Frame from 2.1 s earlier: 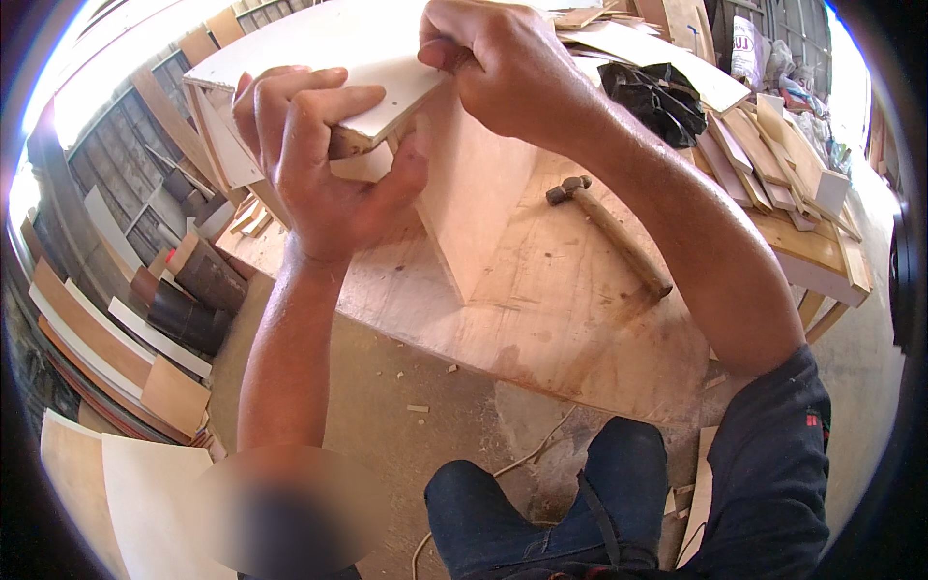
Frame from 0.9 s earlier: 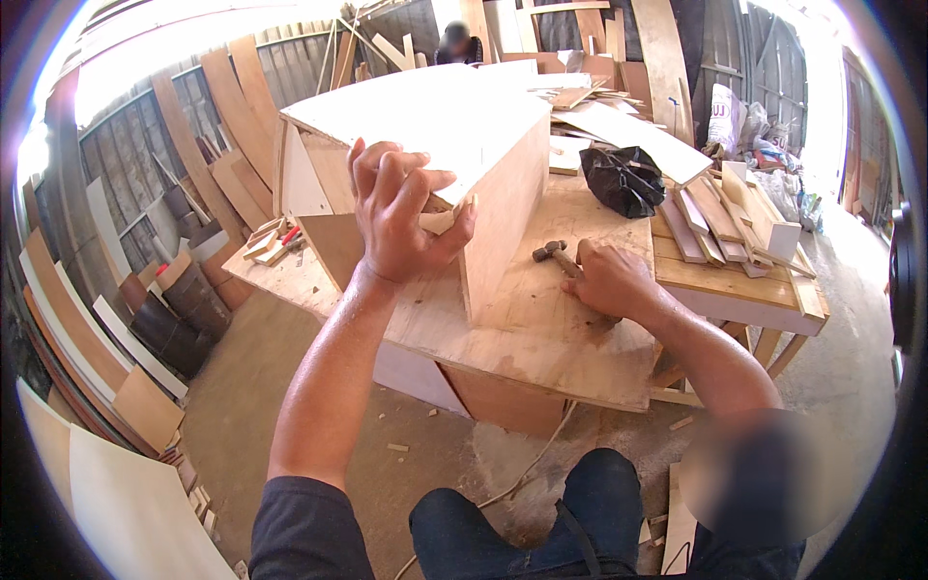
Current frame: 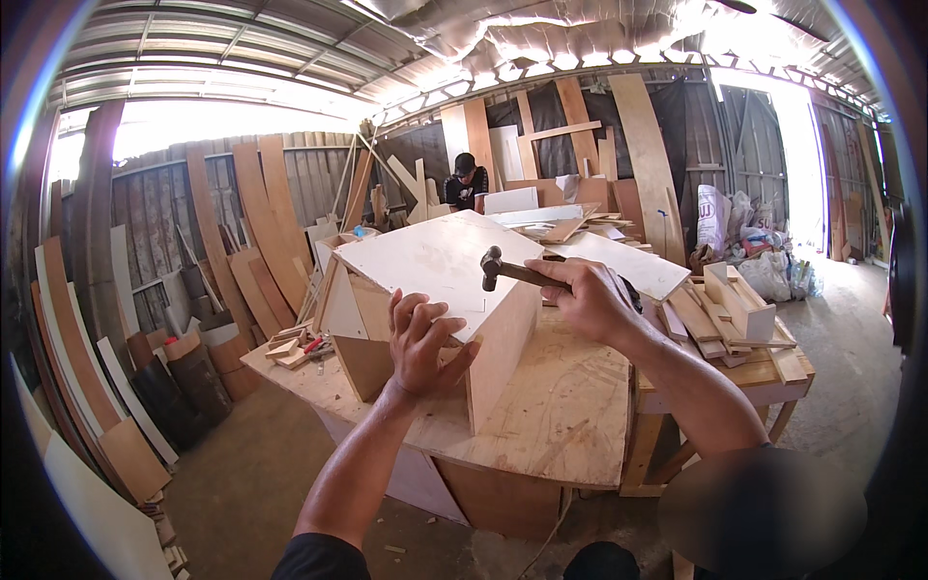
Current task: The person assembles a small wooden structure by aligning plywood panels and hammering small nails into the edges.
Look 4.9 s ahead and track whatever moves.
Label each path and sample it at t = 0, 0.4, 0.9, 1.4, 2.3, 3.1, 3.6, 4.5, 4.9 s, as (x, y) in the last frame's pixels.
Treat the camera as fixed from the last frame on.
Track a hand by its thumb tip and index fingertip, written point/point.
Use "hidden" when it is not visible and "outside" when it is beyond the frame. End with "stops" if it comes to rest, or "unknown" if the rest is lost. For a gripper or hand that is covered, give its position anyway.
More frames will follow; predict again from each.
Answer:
right hand: (547, 291)/(533, 263) (537, 292)/(526, 266) (539, 290)/(528, 264) (539, 293)/(528, 266) (545, 293)/(541, 264) (540, 285)/(532, 257) (535, 289)/(525, 264) (539, 300)/(528, 274) (538, 312)/(528, 283)

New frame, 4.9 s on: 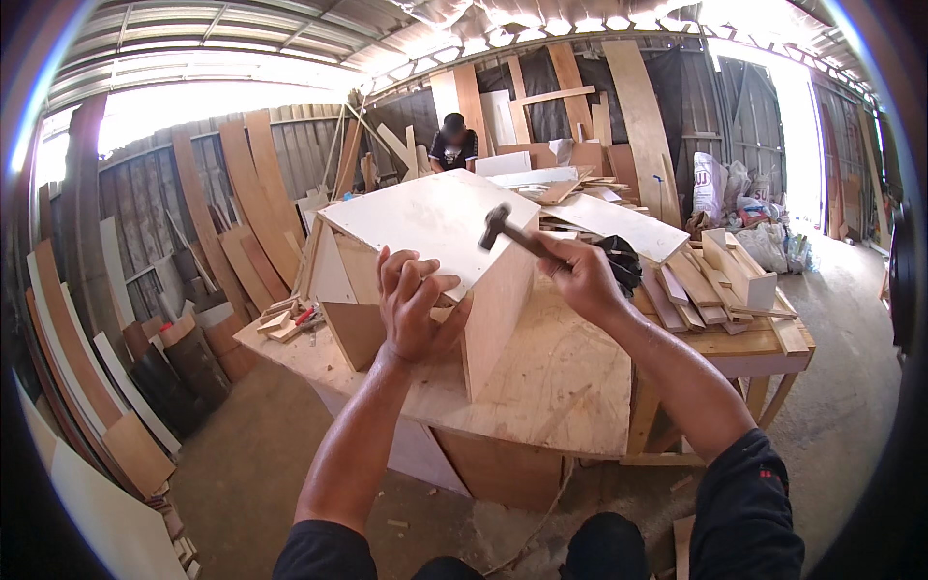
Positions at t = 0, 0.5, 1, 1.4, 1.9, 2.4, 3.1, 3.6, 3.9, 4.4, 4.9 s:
wooden-handled ball-peen hammer: (532, 245) (559, 287) (567, 352) (589, 344) (591, 343) (571, 351) (561, 358) (560, 358) (554, 355) (566, 350) (566, 350)
small plywood house with white roof: (429, 258) (427, 262) (394, 288) (394, 288) (431, 284) (415, 286) (433, 275) (440, 279) (420, 266) (425, 344) (447, 307)
left hand: (465, 299)/(451, 283) (465, 303)/(454, 281) (458, 318)/(444, 251) (373, 331)/(312, 308) (363, 341)/(334, 319) (434, 373)/(418, 357) (481, 359)/(461, 383) (474, 361)/(462, 378) (469, 393)/(463, 397) (417, 514)/(405, 522) (406, 541)/(382, 540)
right hand: (535, 270)/(524, 240) (568, 301)/(564, 275) (590, 361)/(584, 340) (608, 353)/(603, 332) (609, 352)/(603, 330) (589, 358)/(584, 340) (573, 363)/(572, 352) (571, 369)/(570, 356) (572, 394)/(575, 368) (546, 269)/(543, 278) (535, 286)/(525, 300)

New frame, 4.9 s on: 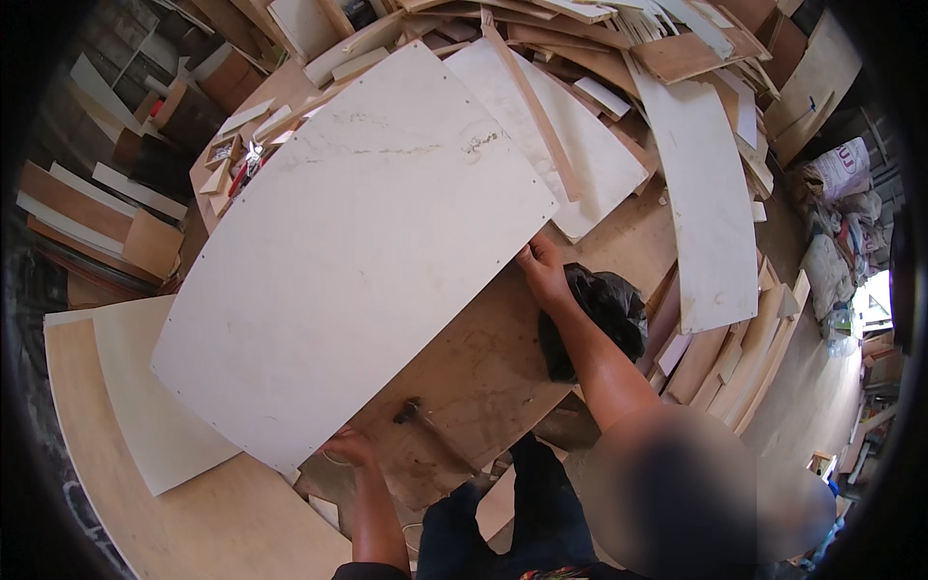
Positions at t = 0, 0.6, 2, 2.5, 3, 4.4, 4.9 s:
wooden-handled ball-peen hammer: (436, 435) (436, 435) (436, 435) (436, 435) (436, 435) (437, 421) (447, 409)
small plywood house with white roof: (362, 261) (350, 261) (343, 265) stops
small thin nail: hidden hidden hidden hidden (567, 314) (350, 425) (347, 397)
left hand: (307, 443)/(297, 426) (305, 441)/(298, 423) (531, 351)/(515, 327) (500, 343)/(481, 307) (503, 372)/(491, 350) (354, 432)/(346, 434) (350, 403)/(342, 404)
right hand: (512, 243)/(505, 227) (512, 252)/(504, 236) (554, 316)/(554, 308) (548, 297)/(549, 298) (562, 311)/(563, 309) (432, 429)/(441, 406) (464, 430)/(467, 412)

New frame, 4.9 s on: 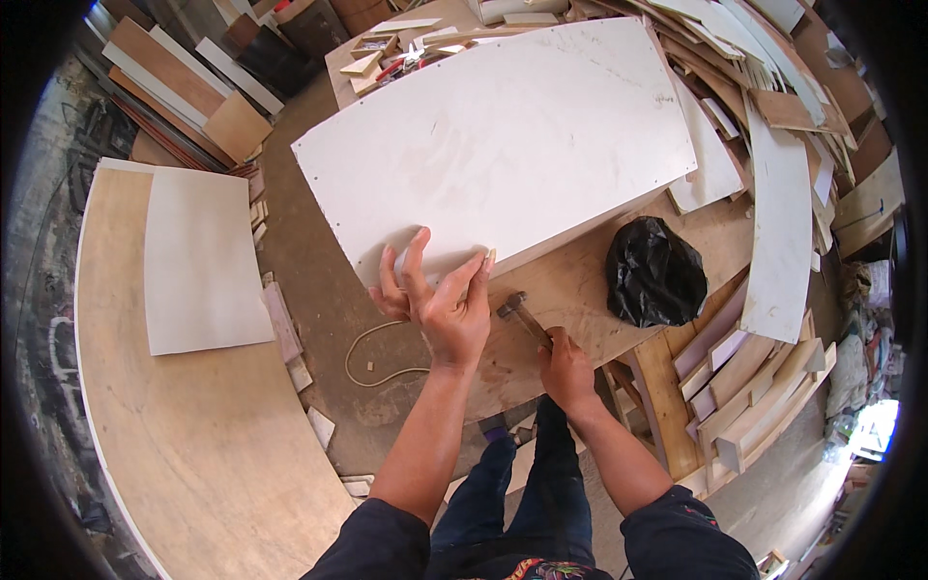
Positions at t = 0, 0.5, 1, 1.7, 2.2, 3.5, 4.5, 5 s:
wooden-handled ball-peen hammer: (534, 328) (577, 301) (546, 283) (550, 292) (551, 293) (555, 290) (546, 320) (542, 312)
left hand: (488, 263)/(481, 260) (496, 262)/(494, 266) (492, 265)/(492, 262) (496, 265)/(498, 267) (497, 264)/(495, 269) (405, 286)/(400, 282) stops
right hand: (542, 353)/(552, 336) (582, 331)/(590, 305) (568, 323)/(564, 282) (570, 327)/(566, 291) (569, 330)/(566, 292) (573, 325)/(573, 289) (557, 338)/(564, 307) (555, 332)/(560, 300)

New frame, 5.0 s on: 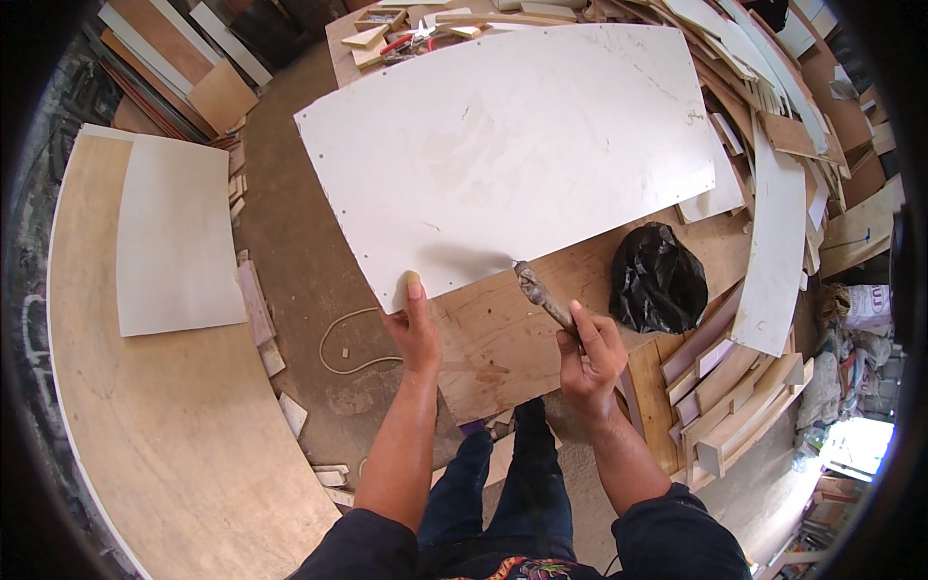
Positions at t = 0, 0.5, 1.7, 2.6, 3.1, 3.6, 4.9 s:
wooden-handled ball-peen hammer: (557, 315) (559, 321) (570, 312) (535, 322) stops
left hand: (408, 281)/(395, 269) (407, 282)/(397, 269) (410, 285)/(402, 270) (414, 333)/(409, 295) (566, 327)/(563, 307) (638, 294)/(625, 275) (513, 299)/(512, 299)
right hand: (562, 334)/(573, 302) (563, 335)/(575, 308) (569, 335)/(584, 305) (549, 344)/(547, 321) (655, 284)/(653, 270) (644, 273)/(644, 271) (525, 299)/(530, 293)

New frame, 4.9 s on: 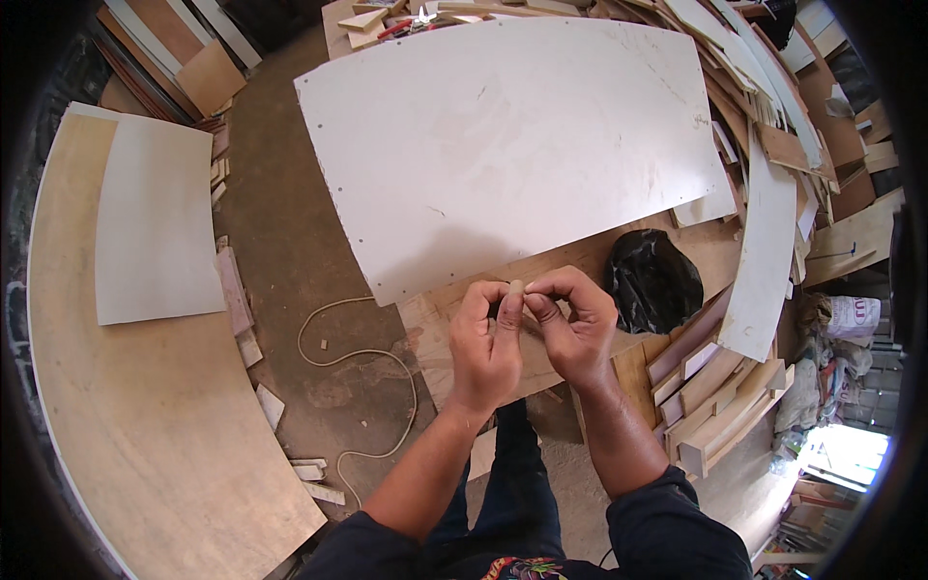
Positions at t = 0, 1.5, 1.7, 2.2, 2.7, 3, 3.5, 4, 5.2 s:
wooden-handled ball-peen hammer: (531, 326) (531, 326) (531, 326) (531, 326) (531, 326) (531, 326) (530, 323) (538, 327) (570, 306)
small thin nail: (525, 289) (521, 261) stops
left hand: (513, 297)/(510, 297) (389, 267)/(375, 260) (388, 266)/(375, 259) (387, 265)/(376, 258) (385, 264)/(374, 256) (386, 264)/(374, 256) (385, 264)/(371, 255) (379, 263)/(362, 255) (386, 267)/(372, 256)
right hand: (525, 297)/(531, 292) (536, 259)/(532, 254) (535, 261)/(528, 253) (526, 260)/(532, 253) (529, 257)/(531, 254) (529, 261)/(533, 254) (536, 347)/(547, 331) (549, 353)/(558, 336) (575, 348)/(587, 304)

